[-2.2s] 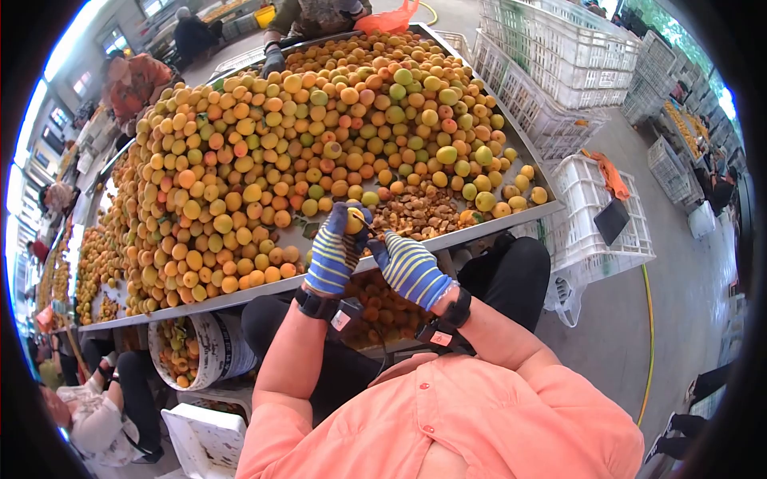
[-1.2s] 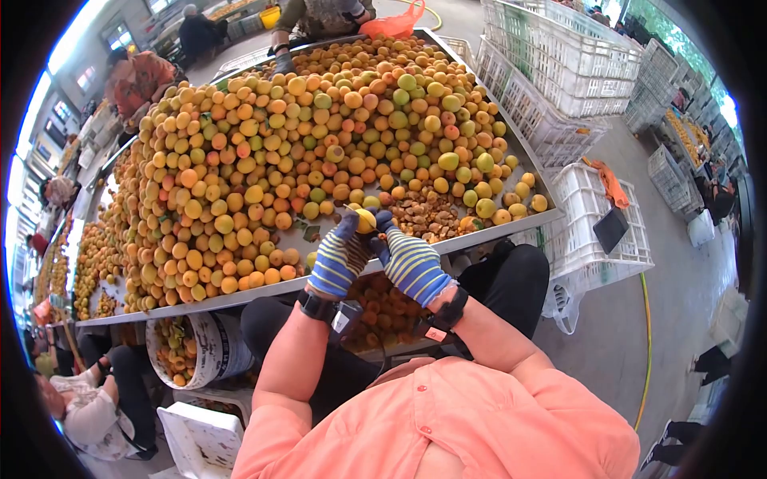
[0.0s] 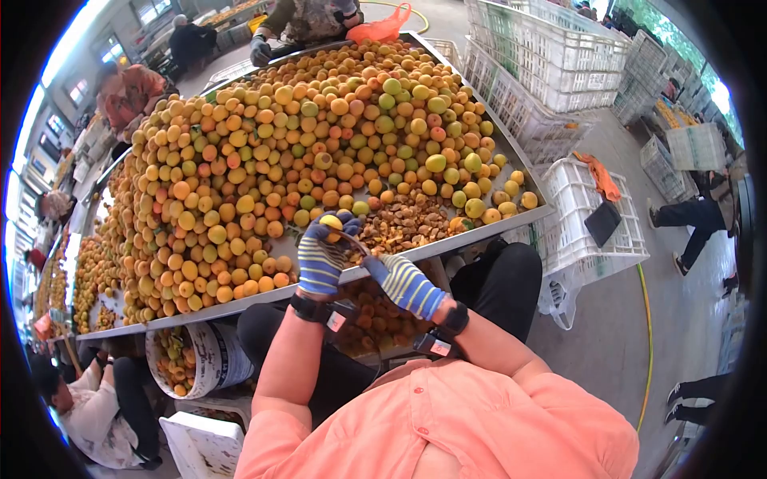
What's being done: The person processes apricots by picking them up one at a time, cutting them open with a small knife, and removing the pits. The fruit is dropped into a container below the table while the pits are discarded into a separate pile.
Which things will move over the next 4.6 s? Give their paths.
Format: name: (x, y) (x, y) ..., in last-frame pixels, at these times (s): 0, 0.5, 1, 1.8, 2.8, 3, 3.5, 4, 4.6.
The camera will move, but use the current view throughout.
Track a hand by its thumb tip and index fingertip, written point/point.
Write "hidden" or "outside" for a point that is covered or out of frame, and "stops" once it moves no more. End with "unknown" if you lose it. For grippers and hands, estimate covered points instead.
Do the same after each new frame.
small curved knife: (358, 245) (376, 200) (368, 225) (399, 155) (363, 208) (381, 193) (410, 191) (410, 209) (374, 213)
yellow apricot: (331, 226) (353, 238) (339, 243) (358, 241) (357, 262) (382, 315) hidden hidden hidden
orange apricot: hidden hidden hidden hidden hidden hidden hidden (275, 228) (315, 227)
left hand: (328, 226)/(339, 210) (345, 226)/(350, 210) (326, 228)/(340, 220) (332, 222)/(352, 226) (342, 229)/(357, 239) (374, 281)/(389, 288) (329, 258)/(340, 258) (279, 225)/(273, 215) (303, 216)/(322, 214)
right hand: (367, 262)/(370, 269) (374, 221)/(376, 215) (357, 225)/(365, 226) (381, 158)/(378, 184) (357, 219)/(370, 207) (378, 207)/(391, 201) (408, 207)/(412, 208) (407, 223)/(412, 215) (382, 235)/(375, 232)

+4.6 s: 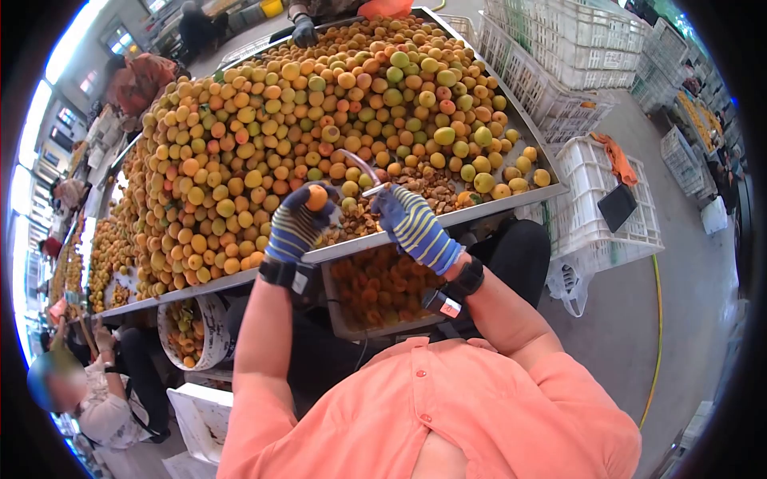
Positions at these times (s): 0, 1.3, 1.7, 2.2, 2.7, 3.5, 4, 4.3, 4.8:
small curved knife: (374, 183) (359, 198) (365, 205) (361, 208) (373, 205) hidden hidden hidden hidden
orange apricot: (315, 198) (337, 195) (339, 195) (343, 198) (355, 194) (370, 193) (369, 195) (356, 198) (356, 192)
left hand: (303, 186)/(322, 184) (319, 190)/(336, 178) (321, 189)/(339, 175) (326, 192)/(341, 176) (337, 182)/(370, 177) (371, 191)/(386, 188) (359, 186)/(379, 182) (350, 183)/(374, 182) (332, 182)/(365, 183)
right hand: (381, 205)/(375, 202) (364, 207)/(363, 219) (365, 217)/(375, 218) (363, 221)/(378, 225) (375, 218)/(384, 208) (383, 223)/(386, 223) (377, 225)/(381, 224) (377, 221)/(378, 221) (372, 218)/(379, 208)

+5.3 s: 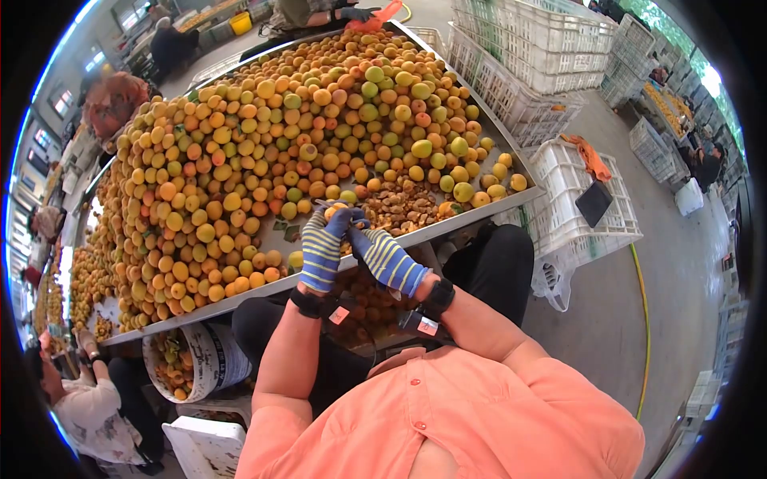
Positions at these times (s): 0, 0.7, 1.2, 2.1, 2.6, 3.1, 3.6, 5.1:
small curved knife: (357, 223) (373, 201) (359, 211) (387, 149) (383, 158) (351, 200) (384, 179) (381, 170)
orange apricot: (336, 213) (354, 221) (342, 228) (359, 238) (344, 228) (352, 241) hidden hidden
left hand: (341, 208)/(346, 205) (357, 221)/(354, 209) (321, 211)/(339, 206) (329, 216)/(356, 226) (309, 204)/(340, 213) (327, 208)/(350, 217) (366, 286)/(380, 283) (359, 183)/(355, 171)
right hand: (348, 235)/(346, 244) (364, 222)/(384, 220) (352, 217)/(366, 212) (366, 157)/(362, 182) (370, 156)/(366, 176) (340, 216)/(356, 198) (380, 195)/(392, 193) (387, 181)/(380, 183)

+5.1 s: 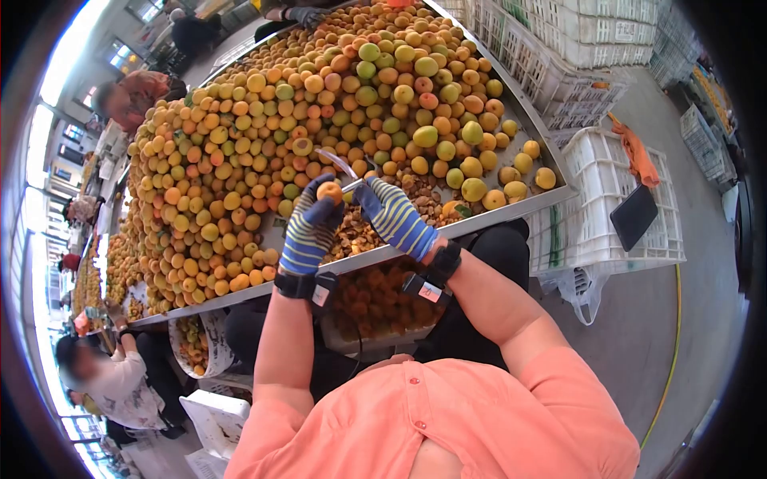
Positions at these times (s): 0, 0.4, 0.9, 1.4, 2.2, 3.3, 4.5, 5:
small curved knife: (354, 177) (353, 183) (368, 190) (356, 198) (365, 198) (368, 201) (363, 203) (388, 161)
orange apricot: (330, 194) (343, 204) (356, 204) (331, 190) (344, 186) (347, 190) (322, 190) (358, 208)
left hand: (327, 195)/(330, 178) (336, 203)/(346, 188) (362, 203)/(362, 190) (310, 186)/(334, 181) (327, 178)/(351, 175) (329, 178)/(361, 178) (320, 190)/(332, 179) (361, 203)/(362, 177)
right hand: (359, 191)/(356, 191) (359, 196)/(365, 194) (370, 204)/(376, 201) (364, 196)/(367, 224) (365, 209)/(377, 210) (369, 211)/(380, 208) (369, 217)/(375, 220) (381, 181)/(388, 185)

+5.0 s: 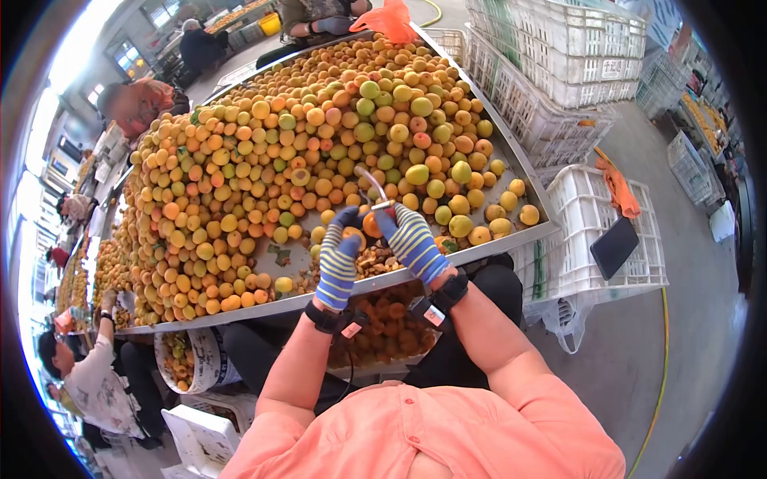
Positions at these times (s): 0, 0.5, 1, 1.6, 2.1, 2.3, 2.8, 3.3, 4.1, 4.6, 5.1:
small curved knife: (382, 198) (404, 185) (458, 165) (458, 178) (445, 163) (432, 165) (434, 165) (433, 165) (404, 186) (388, 192) (386, 191)
orange apricot: (352, 239) (354, 247) (398, 243) (400, 237) (376, 269) (384, 328) hidden hidden hidden hidden hidden
orange apricot: hidden hidden hidden hidden hidden hidden hidden (353, 213) (179, 354) hidden hidden
left hand: (355, 235)/(357, 211) (339, 226)/(358, 228) (377, 219)/(402, 234) (375, 207)/(398, 217) (374, 246)/(393, 253) (381, 309)/(397, 311) (359, 256)/(360, 250) (363, 212)/(359, 201) (192, 358)/(186, 352) (231, 240)/(231, 230) (334, 200)/(335, 186)
right hand: (375, 216)/(381, 219) (386, 201)/(385, 212) (431, 171)/(418, 195) (444, 172)/(435, 198) (431, 167)/(429, 187) (423, 171)/(420, 192) (426, 175)/(420, 194) (426, 173)/(417, 191) (402, 202)/(400, 211) (385, 210)/(390, 212) (385, 205)/(396, 205)

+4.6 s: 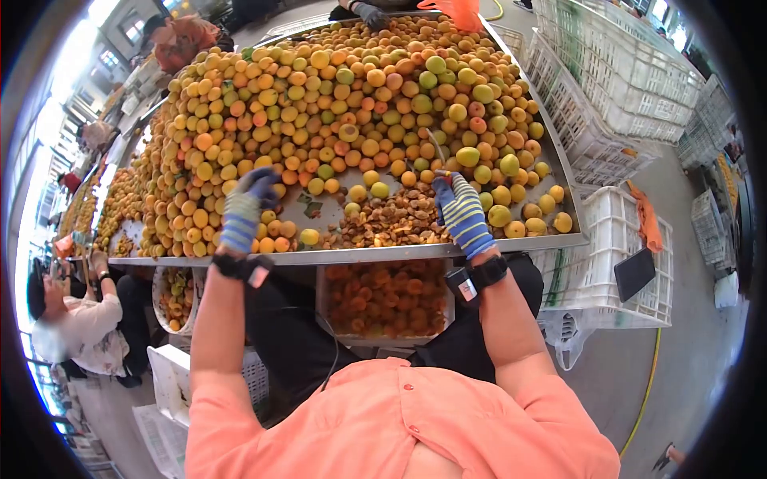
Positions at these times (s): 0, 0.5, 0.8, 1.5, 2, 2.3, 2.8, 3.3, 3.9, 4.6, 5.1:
small curved knife: (442, 165) (443, 163) (441, 164) (433, 183) (437, 186) (435, 182) (419, 192) (427, 198) (428, 196) (429, 194) (444, 175)
reddish-orange apricot: hidden hidden (385, 160) (415, 197) (422, 200) (427, 199) (407, 182) (417, 184) (421, 184) (370, 182) hidden
left hand: (271, 178)/(272, 168) (381, 162)/(385, 149) (397, 161)/(388, 155) (402, 183)/(419, 185) (411, 183)/(425, 189) (422, 180)/(428, 183) (393, 168)/(411, 168) (407, 167)/(421, 174) (409, 171)/(421, 187) (368, 177)/(371, 171) (413, 180)/(414, 179)
right hand: (436, 181)/(439, 186) (440, 176)/(449, 179) (439, 177)/(441, 181) (434, 194)/(432, 196) (440, 197)/(437, 202) (440, 191)/(429, 208) (424, 209)/(426, 210) (427, 210)/(433, 207) (430, 209)/(431, 215) (435, 212)/(433, 210) (434, 188)/(437, 191)

